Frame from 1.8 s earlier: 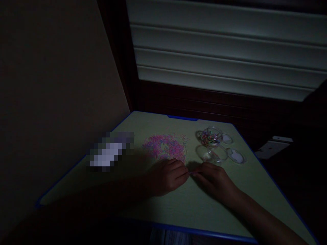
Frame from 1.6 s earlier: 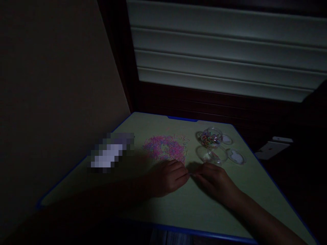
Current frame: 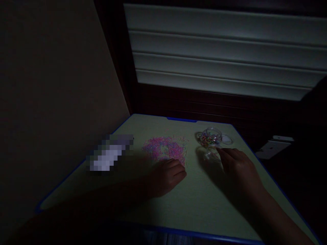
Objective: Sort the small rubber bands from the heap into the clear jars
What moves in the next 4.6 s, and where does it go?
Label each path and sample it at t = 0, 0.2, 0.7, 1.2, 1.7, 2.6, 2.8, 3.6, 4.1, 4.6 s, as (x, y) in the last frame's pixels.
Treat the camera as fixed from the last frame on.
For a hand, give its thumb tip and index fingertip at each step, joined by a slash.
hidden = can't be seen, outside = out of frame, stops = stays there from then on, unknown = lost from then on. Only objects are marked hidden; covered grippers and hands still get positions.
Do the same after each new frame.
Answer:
small pale rubber band: hidden hidden hidden hidden hidden hidden hidden (192, 172) (195, 177) (197, 178)
left hand: (184, 176)/(185, 176) (184, 177)/(185, 176) (184, 174)/(184, 175) (187, 173)/(186, 173) (185, 171)/(186, 171) (185, 173)/(186, 173) (186, 172)/(185, 173) (190, 181)/(193, 178) (191, 184)/(195, 184) (190, 185)/(196, 184)
right hand: (224, 160)/(216, 149) (223, 159)/(216, 149) (221, 160)/(216, 152) (211, 171)/(202, 166) (209, 173)/(201, 169) (208, 173)/(202, 170) (208, 173)/(202, 170) (207, 172)/(199, 164) (201, 178)/(193, 169) (201, 179)/(194, 175)

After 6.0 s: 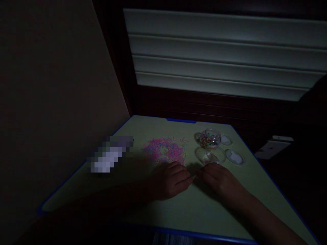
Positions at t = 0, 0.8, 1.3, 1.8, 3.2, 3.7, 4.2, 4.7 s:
small pale rubber band: (195, 176) (216, 150) (218, 149) hidden hidden hidden hidden hidden
left hand: (188, 183)/(192, 181) (188, 183)/(192, 181) (188, 183)/(191, 181) (189, 183)/(192, 182) (162, 166)/(165, 170) (163, 169)/(160, 173) (163, 168)/(165, 171) (178, 172)/(180, 176)
right hand: (201, 179)/(196, 175) (221, 160)/(217, 151) (225, 158)/(219, 149) (220, 159)/(216, 150) (207, 173)/(200, 168) stops

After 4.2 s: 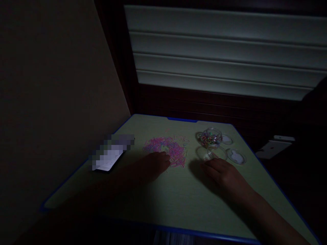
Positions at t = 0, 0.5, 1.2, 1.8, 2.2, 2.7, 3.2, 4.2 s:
small rubber band: hidden hidden (189, 173) (194, 174) (207, 158) (218, 152) hidden hidden
left hand: (163, 167)/(166, 170) (179, 171)/(181, 175) (186, 173)/(188, 174) (186, 175)/(188, 176) (186, 175)/(188, 177) (186, 175)/(187, 178) (185, 175)/(187, 178) (177, 166)/(177, 168)
right hand: (207, 172)/(201, 167) (208, 172)/(201, 168) (197, 180)/(193, 174) (200, 178)/(196, 176) (215, 167)/(209, 161) (223, 157)/(219, 153) (222, 157)/(218, 151) (205, 174)/(199, 170)

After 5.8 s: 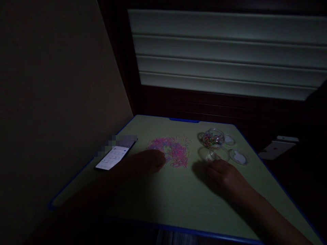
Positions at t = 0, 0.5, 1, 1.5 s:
small rubber band: hidden hidden (189, 165) (192, 172)
left hand: (162, 165)/(160, 169) (174, 171)/(173, 174) (187, 167)/(188, 169) (190, 174)/(191, 176)
right hand: (208, 175)/(202, 170) (208, 174)/(203, 171) (209, 172)/(203, 169) (201, 179)/(194, 171)

